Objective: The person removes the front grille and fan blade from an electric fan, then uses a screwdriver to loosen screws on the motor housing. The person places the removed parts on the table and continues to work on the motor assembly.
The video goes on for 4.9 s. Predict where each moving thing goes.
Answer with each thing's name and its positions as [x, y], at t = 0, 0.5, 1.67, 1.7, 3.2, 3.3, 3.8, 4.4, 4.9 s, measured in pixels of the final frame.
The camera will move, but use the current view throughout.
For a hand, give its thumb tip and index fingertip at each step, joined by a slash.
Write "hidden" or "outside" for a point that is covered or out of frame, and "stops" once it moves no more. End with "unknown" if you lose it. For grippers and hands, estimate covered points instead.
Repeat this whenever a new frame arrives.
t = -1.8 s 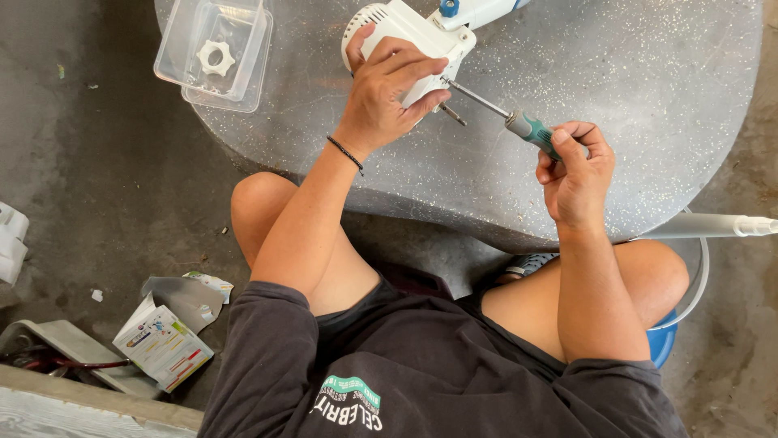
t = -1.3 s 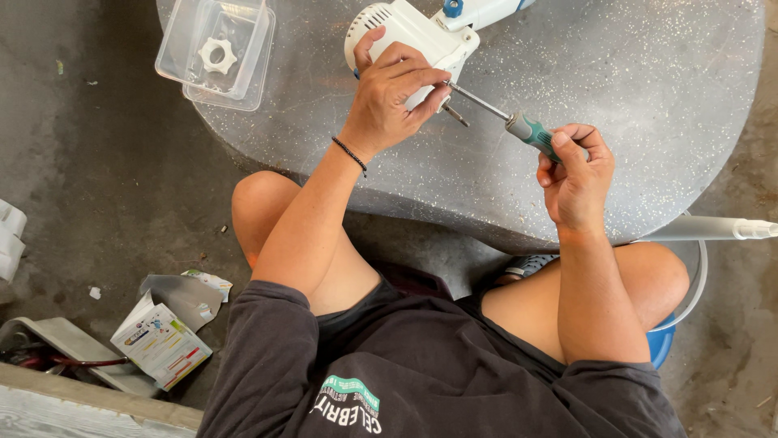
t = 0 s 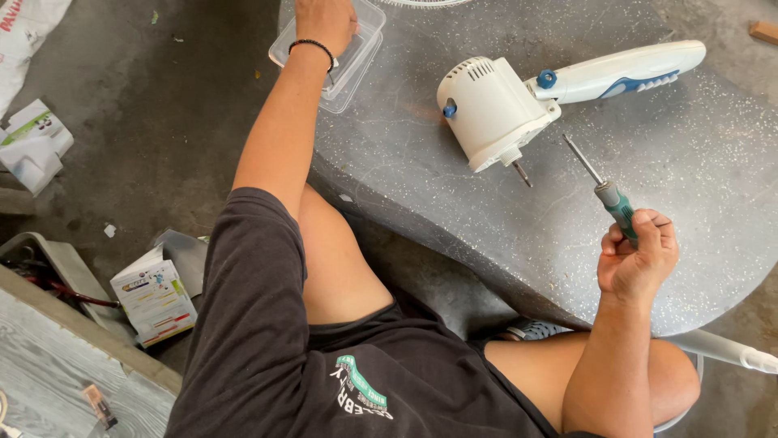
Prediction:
green and grey screwdriver: [608, 193] [603, 195] [546, 208] [544, 208] [535, 213] [535, 213] [536, 210] [547, 205] [584, 210]
white fan motor housing with control column: [526, 103] [526, 103] [538, 97] [540, 97] [536, 102] [535, 103] [539, 104] [537, 102] [552, 111]
small metal screw: hidden hidden [501, 157] [501, 157] [502, 160] [502, 161] [502, 161] [504, 158] [526, 160]
left hand: [357, 25]/[352, 20] [406, 14]/[395, 16] [480, 147]/[528, 116] [482, 149]/[529, 116] [482, 160]/[531, 119] [482, 162]/[531, 120] [481, 164]/[534, 120] [484, 163]/[535, 117] [499, 180]/[546, 106]
right hand: [646, 215]/[645, 218] [642, 214]/[644, 215] [559, 224]/[559, 220] [558, 223]/[558, 219] [537, 231]/[548, 212] [537, 232]/[552, 212] [556, 233]/[555, 214] [577, 226]/[577, 214] [613, 221]/[627, 221]

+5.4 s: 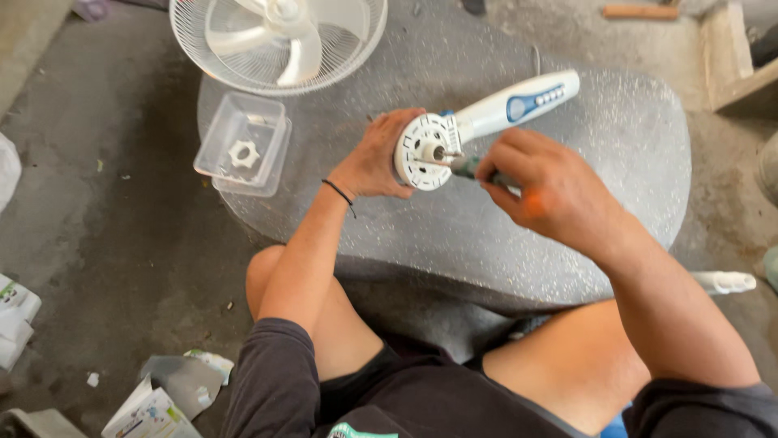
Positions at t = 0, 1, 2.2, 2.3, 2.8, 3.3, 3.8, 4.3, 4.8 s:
green and grey screwdriver: [472, 168] [482, 176] [465, 153] [469, 157] [473, 175] stops
white fan motor housing with control column: [450, 131] [447, 119] [441, 110] stops
small metal screw: [417, 159] [422, 154] [411, 134] [413, 136] [421, 145] stops
left hand: [413, 192]/[422, 111] [407, 179]/[420, 100] [406, 175]/[420, 96] [406, 175]/[420, 95] [406, 177]/[425, 97] stops
right hand: [487, 190]/[489, 176] [504, 175]/[518, 165] [478, 176]/[487, 152] [476, 184]/[499, 153] [481, 200]/[504, 181] [492, 194]/[516, 176] [489, 194]/[512, 171] [482, 192]/[511, 160] [482, 186]/[507, 172]

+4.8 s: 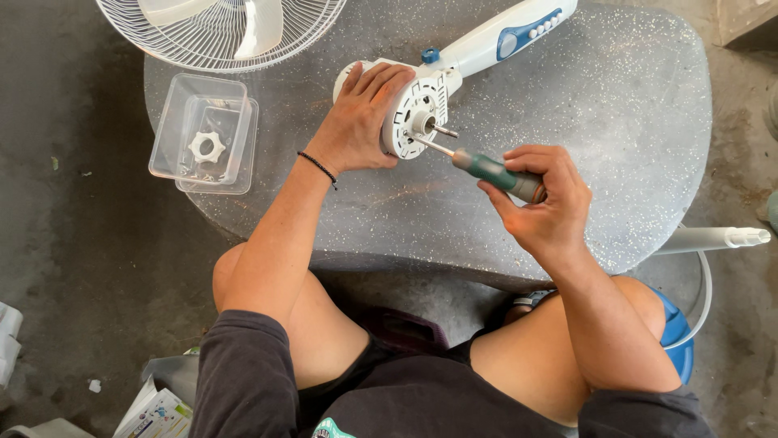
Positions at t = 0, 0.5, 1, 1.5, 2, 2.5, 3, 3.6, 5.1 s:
green and grey screwdriver: [477, 165] [482, 165] [500, 164] [478, 182] [466, 174] stops
white fan motor housing with control column: [433, 85] [434, 86] [433, 85] [436, 87] [435, 87] [433, 88] [434, 89] [434, 90] [425, 101]
small metal screw: [413, 135] [416, 135] [420, 138] [420, 138] [421, 138] [422, 138] [422, 148] [470, 142] [436, 163]
left hand: [397, 161]/[412, 74] [397, 161]/[412, 74] [398, 163]/[412, 75] [398, 165]/[416, 79] [401, 163]/[417, 80] [408, 161]/[423, 87] [407, 166]/[427, 92] [406, 166]/[429, 102] [433, 166]/[430, 165]
right hand: [483, 179]/[512, 163] [496, 182]/[520, 161] [516, 179]/[540, 163] [490, 180]/[507, 170] [485, 154]/[493, 137] [424, 148]/[426, 136] [428, 157]/[427, 148] [473, 149]/[479, 143] [459, 181]/[463, 178]

